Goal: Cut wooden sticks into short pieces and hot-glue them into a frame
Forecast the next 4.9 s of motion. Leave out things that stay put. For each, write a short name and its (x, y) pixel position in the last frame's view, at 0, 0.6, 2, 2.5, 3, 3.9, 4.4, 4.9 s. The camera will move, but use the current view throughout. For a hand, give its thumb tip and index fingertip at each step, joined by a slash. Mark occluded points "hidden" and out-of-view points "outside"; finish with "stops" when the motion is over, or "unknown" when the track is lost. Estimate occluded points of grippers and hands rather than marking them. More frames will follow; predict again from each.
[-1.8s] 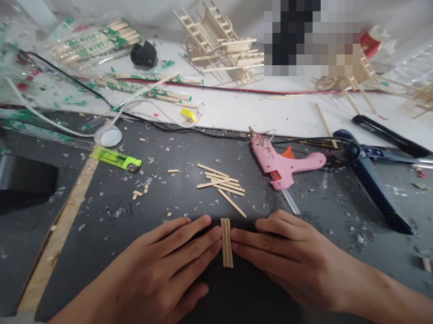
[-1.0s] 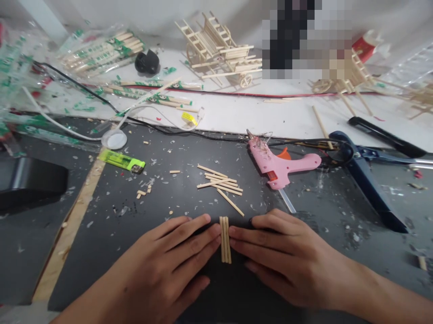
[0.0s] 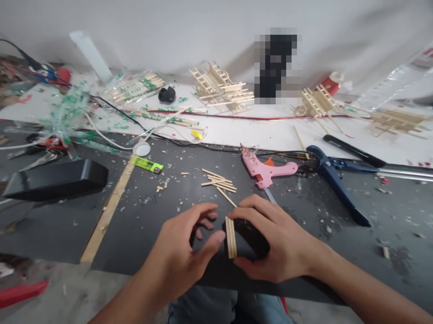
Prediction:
panel of short wooden sticks: (231, 238) (235, 246) (219, 239) (216, 230) stops
short wooden stick: hidden hidden hidden hidden (230, 166) (222, 166) (214, 171) (214, 171)
pink hot glue gun: (264, 170) (264, 170) (264, 170) (255, 169) (292, 184) (295, 218) stops
left hand: (220, 232)/(221, 213) (255, 256)/(244, 242) (228, 258)/(229, 230) (213, 181)/(215, 187) (238, 161)/(235, 158) (233, 182)/(235, 168) (239, 185)/(240, 183) (217, 157)/(217, 163)
right hand: (240, 249)/(228, 220) (239, 266)/(230, 232) (260, 215)/(255, 217) (273, 177)/(257, 159) (280, 188)/(280, 178) (287, 198)/(278, 205) (290, 200)/(276, 209) unknown

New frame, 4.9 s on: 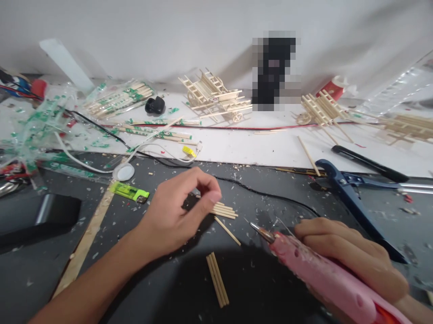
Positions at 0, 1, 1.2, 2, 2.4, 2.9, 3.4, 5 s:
pink hot glue gun: (327, 283) (335, 286) (338, 291) outside outside hidden hidden (368, 298)
neon green lighter: (130, 193) (130, 193) (130, 193) (130, 193) (130, 196) (168, 201) (214, 229) (106, 188)
left hand: (215, 190)/(215, 198) (195, 173)/(193, 186) (159, 186)/(152, 203) (89, 223)/(106, 208) (134, 198)/(142, 195) (167, 218)/(174, 198) (222, 238)/(214, 241) (205, 215)/(218, 189)

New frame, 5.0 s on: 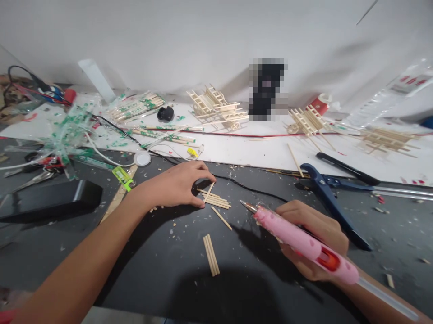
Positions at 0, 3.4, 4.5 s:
short wooden stick: (209, 192) (238, 217) (237, 217)
left hand: (203, 204)/(215, 184) (228, 222)/(241, 201) (228, 223)/(240, 199)
right hand: (281, 239)/(275, 229) (268, 220)/(285, 244) (275, 235)/(285, 253)

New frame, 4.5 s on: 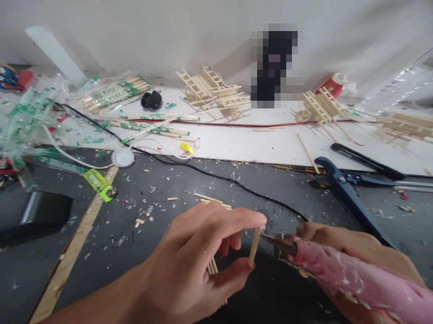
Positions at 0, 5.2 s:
short wooden stick: (255, 246) (238, 229)
pink hot glue gun: (359, 277) (335, 265)
left hand: (240, 250)/(261, 223) (234, 240)/(258, 203)
right hand: (309, 269)/(319, 287) (293, 240)/(287, 234)

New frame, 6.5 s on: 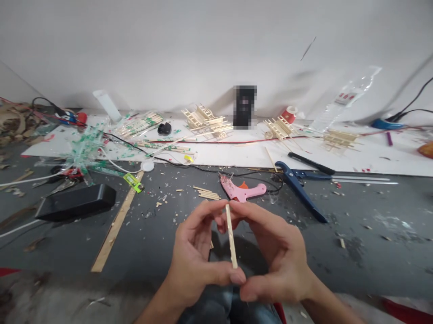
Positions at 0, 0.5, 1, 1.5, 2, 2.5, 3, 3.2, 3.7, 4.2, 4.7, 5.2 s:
short wooden stick: (231, 237) (240, 255) (241, 268) (240, 268) (226, 230) (214, 233) stops
left hand: (246, 298)/(223, 205) outside/(229, 218) outside/(228, 227) outside/(233, 230) (212, 252)/(197, 206) (208, 245)/(203, 221) (210, 244)/(205, 223) (207, 246)/(206, 223) (212, 247)/(204, 221) (208, 242)/(207, 223) (208, 241)/(206, 221) (204, 262)/(215, 242)
right hand: (238, 311)/(233, 205) (244, 237)/(233, 236) (251, 262)/(236, 229) (236, 244)/(236, 250) (223, 222)/(225, 227) (216, 223)/(216, 235) (216, 224)/(217, 236) (214, 222)/(216, 235) (218, 243)/(207, 218) (218, 247)/(206, 225) stops

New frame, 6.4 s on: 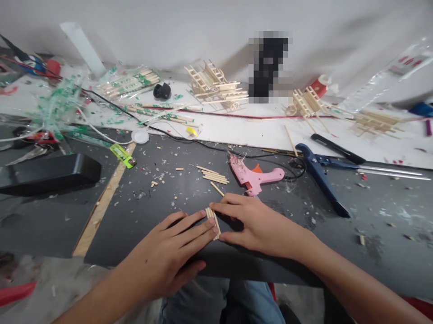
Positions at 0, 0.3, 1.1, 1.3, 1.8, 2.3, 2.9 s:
panel of short wooden sticks: (212, 221) (214, 225) (245, 217) (241, 208) (197, 109) (119, 53) (50, 66)
neon green lighter: (122, 156) (122, 156) (122, 156) (122, 156) (122, 156) (122, 156) (114, 154)
left hand: (201, 253)/(222, 232) (193, 245)/(211, 224) (232, 225)/(249, 206) (234, 213)/(246, 209) (207, 120)/(198, 108) (142, 73)/(118, 52) (74, 81)/(51, 68)
right hand: (221, 234)/(208, 215) (220, 239)/(211, 216) (263, 212)/(229, 222) (259, 193)/(230, 220) (314, 149)/(318, 167) (247, 163)/(248, 175) (120, 150)/(118, 158)

